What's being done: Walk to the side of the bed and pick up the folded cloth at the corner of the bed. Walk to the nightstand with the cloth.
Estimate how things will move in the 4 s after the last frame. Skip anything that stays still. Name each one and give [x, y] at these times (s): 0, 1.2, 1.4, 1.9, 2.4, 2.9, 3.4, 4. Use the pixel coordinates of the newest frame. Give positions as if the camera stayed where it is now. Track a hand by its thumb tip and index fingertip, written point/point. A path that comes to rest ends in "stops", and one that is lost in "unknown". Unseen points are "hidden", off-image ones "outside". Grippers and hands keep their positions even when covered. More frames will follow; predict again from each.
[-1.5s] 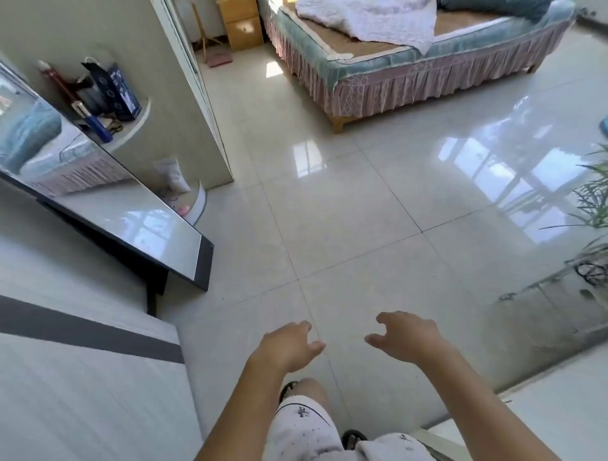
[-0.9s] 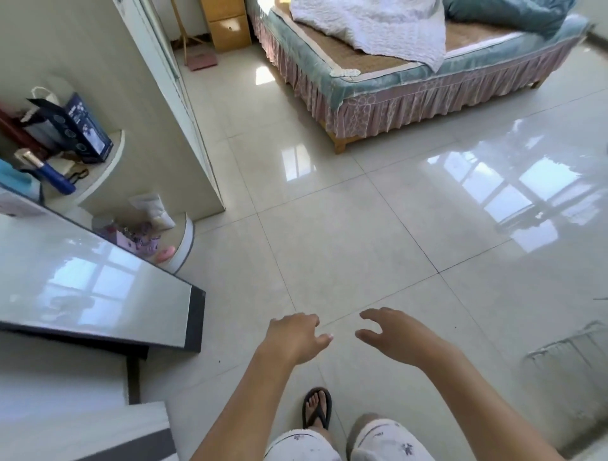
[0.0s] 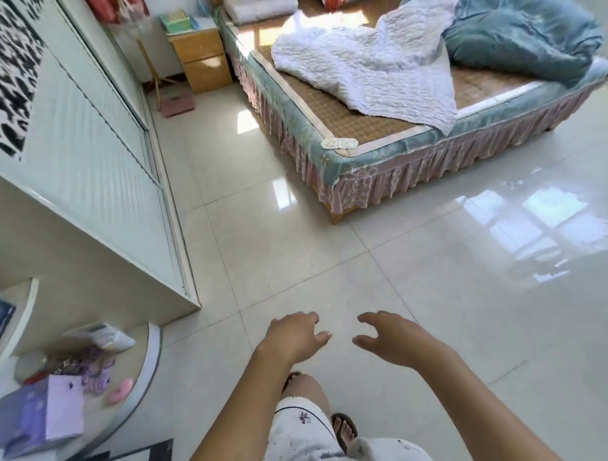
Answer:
small floral-print cloth: [339, 144] [339, 144] [339, 144] [342, 145] [344, 137] [324, 85] [274, 56] [222, 35]
left hand: [330, 323]/[315, 313] [338, 116]/[331, 123] [340, 117]/[335, 124] [340, 145]/[342, 137] [341, 134]/[339, 134] [321, 83]/[318, 79] [270, 49]/[266, 50] [211, 36]/[210, 39]
right hand: [351, 326]/[356, 305] [353, 114]/[356, 118] [353, 113]/[355, 118] [346, 142]/[346, 144] [349, 132]/[349, 133] [329, 78]/[325, 73] [274, 47]/[276, 46] [231, 24]/[233, 22]

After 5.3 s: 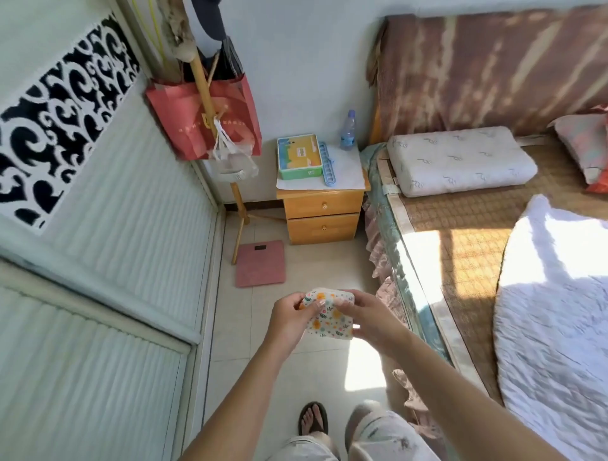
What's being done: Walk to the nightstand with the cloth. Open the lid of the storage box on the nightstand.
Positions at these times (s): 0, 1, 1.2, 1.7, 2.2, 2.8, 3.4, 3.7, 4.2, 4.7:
small floral-print cloth: [329, 313] [332, 152] [313, 141] [284, 141] [294, 178] stops
left hand: [322, 300]/[322, 300] [328, 158]/[325, 153] [309, 151]/[307, 145] [278, 147]/[278, 148] [288, 182]/[287, 185] [282, 165]/[280, 169] [287, 164]/[282, 169] [292, 163]/[282, 170] [279, 157]/[276, 161] [278, 155]/[278, 160]
right hand: [337, 304]/[329, 300] [333, 151]/[332, 153] [319, 143]/[321, 148] [315, 146]/[316, 151] [323, 171]/[323, 176] [323, 164]/[324, 170] [321, 167]/[324, 168] [316, 166]/[324, 167] [323, 151]/[325, 153] [322, 152]/[323, 154]

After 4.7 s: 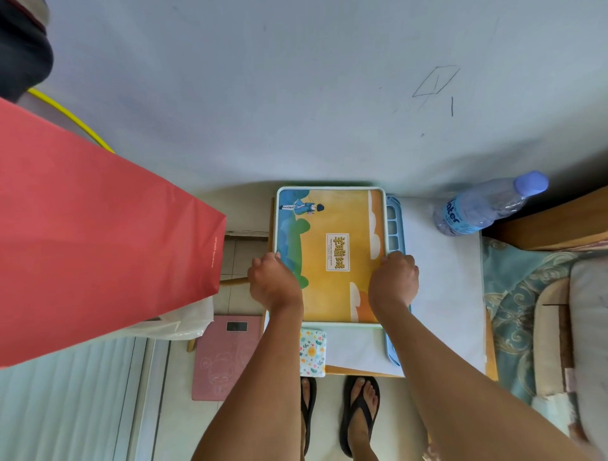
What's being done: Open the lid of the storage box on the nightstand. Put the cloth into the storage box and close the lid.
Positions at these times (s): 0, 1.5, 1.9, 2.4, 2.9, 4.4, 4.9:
small floral-print cloth: [311, 352] [311, 352] [311, 352] [311, 352] [311, 352] [336, 297] [341, 258]
yellow cartoon-printed box lid: [332, 255] [349, 278] [456, 332] [487, 340] [480, 331] stops
left hand: [273, 254]/[272, 258] [281, 269]/[282, 273] [380, 324]/[373, 315] [439, 342]/[413, 332] [412, 350]/[404, 342] [326, 304]/[323, 297] [360, 305]/[345, 287]
right hand: [393, 263]/[392, 260] [416, 282]/[410, 280] [518, 332]/[512, 336] [520, 344]/[537, 347] [495, 349]/[511, 338] [400, 369]/[396, 354] [420, 377]/[413, 366]

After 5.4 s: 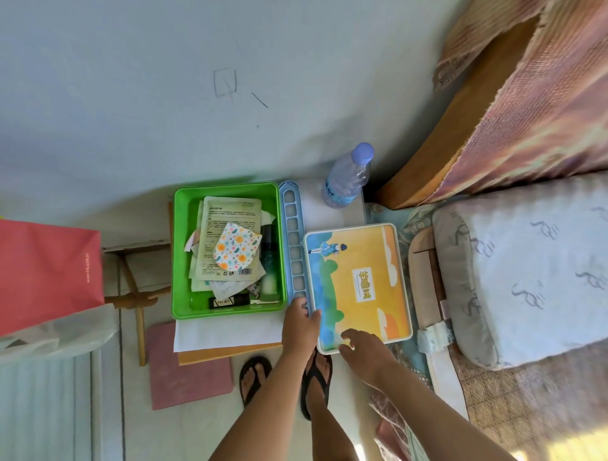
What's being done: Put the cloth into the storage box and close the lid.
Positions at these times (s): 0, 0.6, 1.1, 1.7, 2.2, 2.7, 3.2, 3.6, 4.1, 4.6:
yellow cartoon-printed box lid: [357, 286] [358, 288] [309, 297] [222, 258] [225, 248] [226, 247] [224, 247] [229, 248] [231, 247] [222, 245]
left hand: [317, 309]/[309, 304] [313, 303]/[311, 307] [249, 312]/[251, 314] [167, 270]/[169, 270] [174, 260]/[179, 266] [177, 261]/[175, 271] [174, 222]/[180, 237] [183, 187]/[183, 201] [182, 186]/[181, 205] [181, 259]/[178, 273]
right hand: [342, 343]/[342, 332] [368, 329]/[366, 308] [340, 307]/[375, 260] [264, 272]/[287, 249] [280, 256]/[289, 252] [284, 255]/[285, 262] [277, 221]/[271, 235] [279, 185]/[274, 200] [281, 183]/[275, 196] [277, 237]/[276, 244]

